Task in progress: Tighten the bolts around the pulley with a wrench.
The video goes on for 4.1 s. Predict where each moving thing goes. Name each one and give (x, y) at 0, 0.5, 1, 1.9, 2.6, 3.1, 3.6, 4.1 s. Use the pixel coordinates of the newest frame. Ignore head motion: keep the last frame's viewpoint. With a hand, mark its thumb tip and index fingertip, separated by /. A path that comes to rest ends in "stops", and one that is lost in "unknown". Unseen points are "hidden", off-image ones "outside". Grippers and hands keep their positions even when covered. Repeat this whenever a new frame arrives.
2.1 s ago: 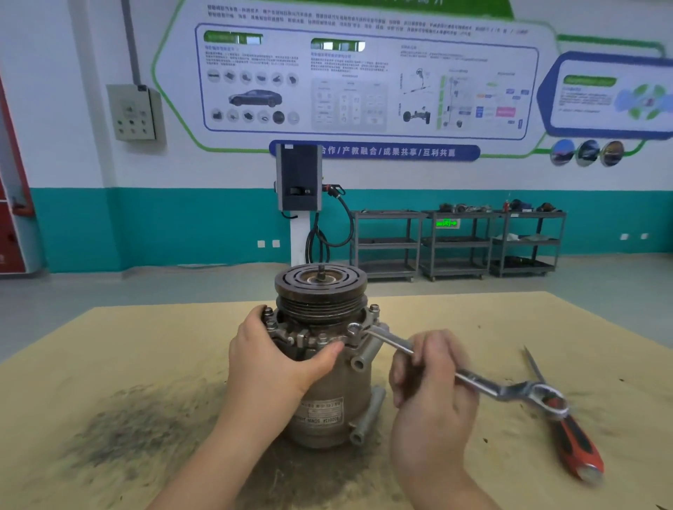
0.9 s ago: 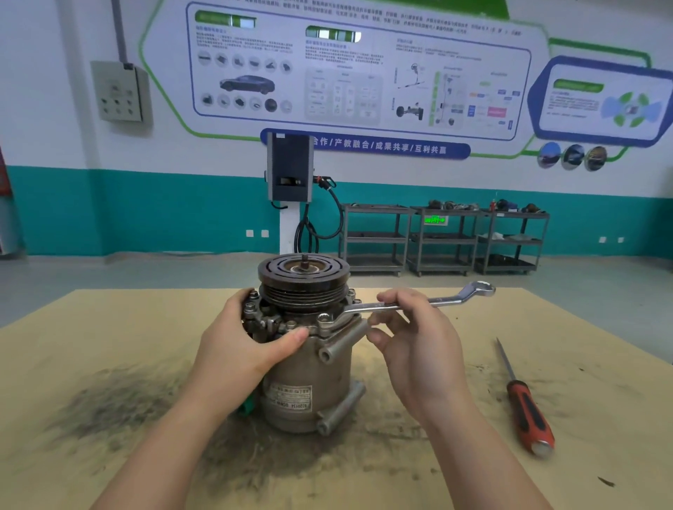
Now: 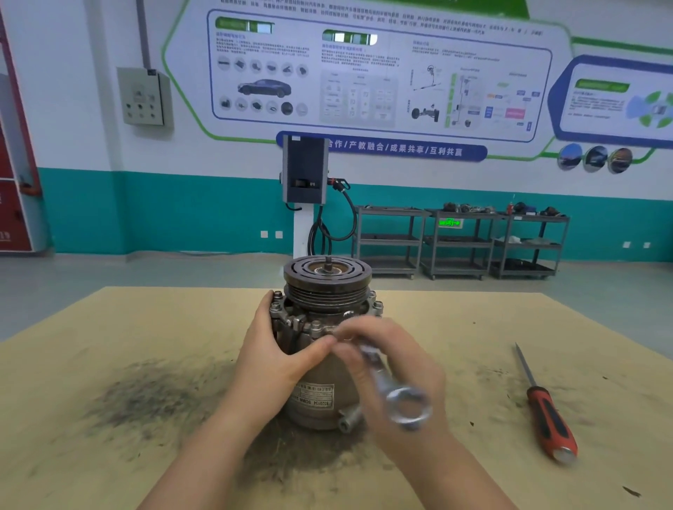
silver offset ring wrench: (374, 362) (434, 312) (361, 378) (436, 317) (496, 314) (438, 310) (433, 312) (418, 370)
metal compressor with pulley: (326, 343) (326, 344) (326, 342) (326, 342) (338, 355) (331, 351) stops
left hand: (339, 347)/(297, 284) (335, 340)/(296, 286) (334, 343)/(297, 287) (336, 333)/(297, 286) (318, 350)/(304, 294) (291, 338)/(265, 284) (330, 346)/(297, 297) (339, 348)/(296, 296)
right hand: (343, 337)/(337, 323) (413, 301)/(420, 289) (328, 350)/(329, 345) (428, 299)/(417, 301) (494, 295)/(489, 288) (436, 296)/(433, 294) (430, 296)/(424, 294) (399, 325)/(381, 321)

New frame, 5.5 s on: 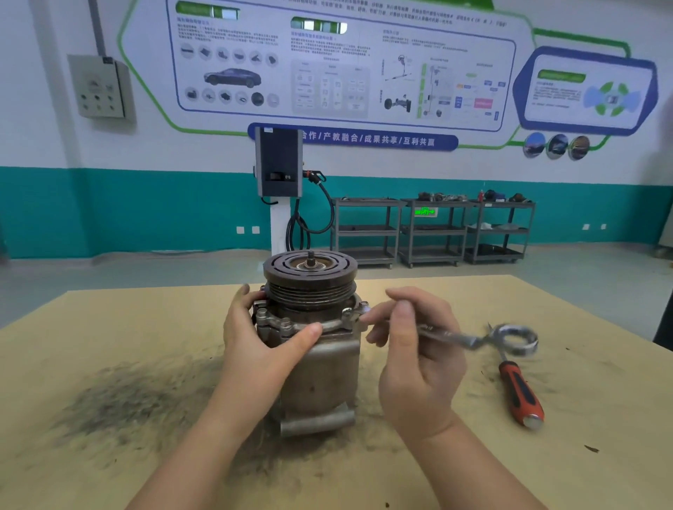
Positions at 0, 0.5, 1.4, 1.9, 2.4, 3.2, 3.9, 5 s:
silver offset ring wrench: (433, 332) (445, 291) (430, 300) (395, 296) (417, 308) (394, 323) (417, 291) (427, 307)
metal compressor with pulley: (311, 342) (311, 340) (303, 332) (303, 333) (301, 333) (302, 332) (298, 335) (298, 336)
left hand: (327, 329)/(271, 287) (371, 343)/(258, 285) (317, 331)/(269, 286) (314, 329)/(255, 282) (312, 329)/(263, 284) (309, 328)/(261, 289) (254, 310)/(237, 284) (295, 324)/(263, 285)
right hand: (405, 298)/(391, 291) (434, 277)/(425, 268) (411, 282)/(402, 283) (386, 289)/(384, 281) (388, 285)/(381, 281) (357, 298)/(348, 291) (402, 278)/(413, 268) (414, 281)/(397, 282)

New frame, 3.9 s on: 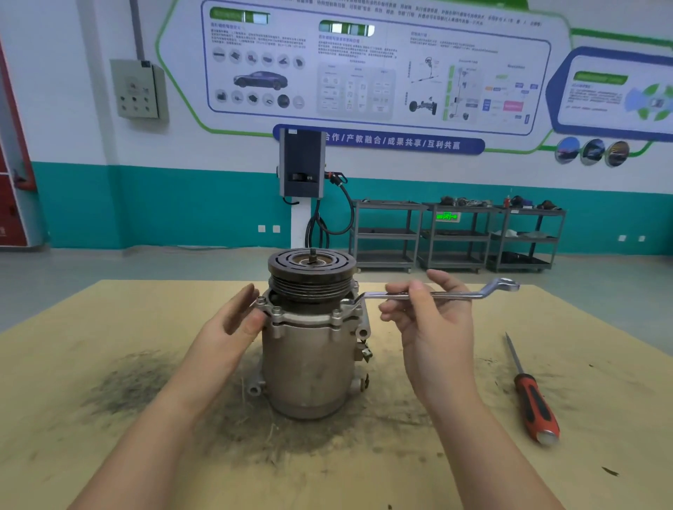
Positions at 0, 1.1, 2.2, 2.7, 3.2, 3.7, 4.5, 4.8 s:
silver offset ring wrench: (430, 295) (438, 312) (410, 340) (449, 301) (446, 307) (376, 333) (435, 302) (452, 321)
left hand: (270, 306)/(254, 281) (308, 322)/(279, 283) (316, 334)/(272, 276) (321, 330)/(273, 276) (323, 329)/(269, 275) (320, 331)/(275, 279) (321, 331)/(265, 279) (322, 332)/(263, 277)
right hand: (416, 282)/(428, 273) (426, 285)/(408, 286) (396, 308)/(374, 294) (444, 289)/(436, 281) (434, 302)/(426, 293) (355, 308)/(339, 288) (429, 294)/(424, 287) (440, 305)/(423, 296)

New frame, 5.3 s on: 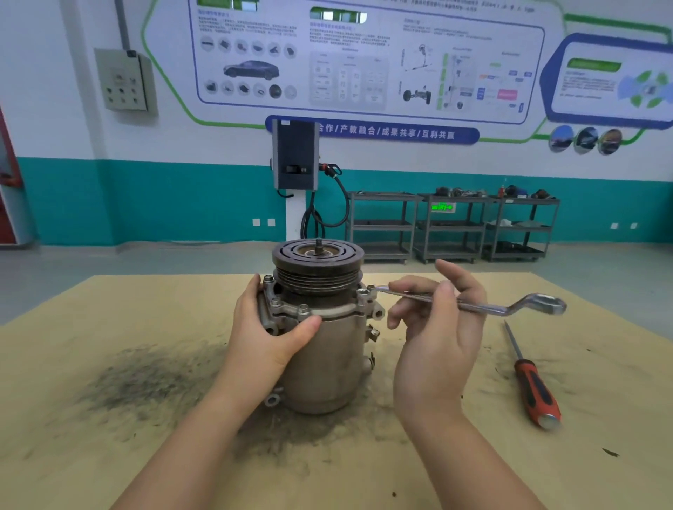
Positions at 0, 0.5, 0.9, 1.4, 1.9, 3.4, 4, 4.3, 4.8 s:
silver offset ring wrench: (457, 305) (439, 288) (363, 338) (457, 291) (458, 306) (454, 298) (473, 314) (464, 290) (466, 327)
left hand: (321, 321)/(260, 269) (323, 320)/(266, 269) (323, 323)/(266, 272) (324, 322)/(270, 270) (324, 325)/(269, 271) (322, 323)/(288, 274) (327, 326)/(288, 276) (330, 330)/(275, 276) (335, 329)/(272, 275)
right hand: (446, 284)/(436, 266) (431, 286)/(427, 270) (344, 313)/(330, 290) (440, 287)/(447, 274) (429, 290)/(423, 282) (455, 261)/(418, 294) (459, 267)/(411, 312) (461, 263)/(434, 292) (448, 274)/(410, 323)

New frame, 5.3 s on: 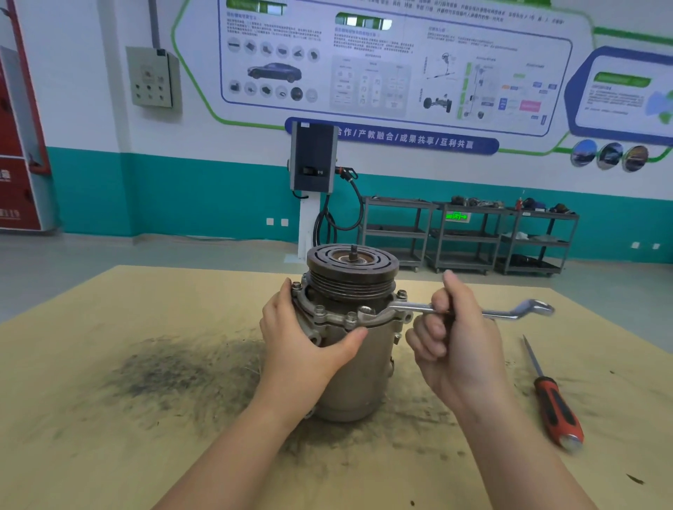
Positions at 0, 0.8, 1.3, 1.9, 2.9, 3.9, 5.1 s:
silver offset ring wrench: (457, 310) (383, 372) (506, 307) (443, 284) (491, 318) (441, 378) (471, 308)
left hand: (365, 331)/(289, 274) (322, 290)/(310, 297) (310, 298)/(315, 301) (344, 307)/(308, 270) (345, 330)/(306, 270) (322, 293)/(314, 273) (313, 291)/(318, 275)
right hand: (445, 274)/(442, 310) (354, 322)/(371, 334) (475, 281)/(465, 290) (431, 258)/(427, 283) (448, 291)/(419, 294) (409, 353)/(392, 340) (466, 300)/(463, 307)

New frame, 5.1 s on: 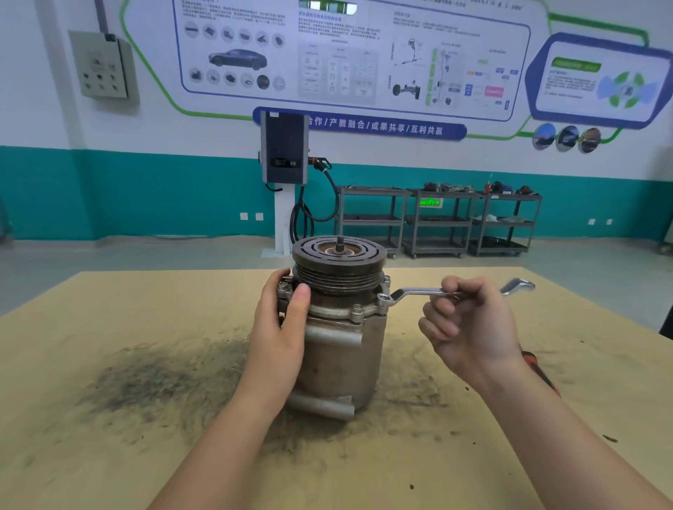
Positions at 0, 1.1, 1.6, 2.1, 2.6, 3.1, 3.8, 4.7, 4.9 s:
silver offset ring wrench: (457, 292) (520, 309) (492, 304) (471, 274) (488, 304) (341, 337) (481, 290) (490, 302) (501, 371)
metal compressor with pulley: (336, 326) (352, 334) stops
left hand: (300, 285)/(304, 269) (313, 296)/(303, 288) (352, 315)/(315, 271) (345, 307)/(310, 272) (353, 310)/(315, 274) (346, 325)/(312, 276) (344, 316)/(312, 277) stops
right hand: (452, 285)/(450, 292) (482, 297)/(481, 308) (482, 296)/(484, 306) (459, 257)/(458, 272) (480, 288)/(484, 301) (328, 340)/(322, 330) (476, 287)/(475, 291) (485, 298)/(486, 304) (473, 336)/(448, 339)

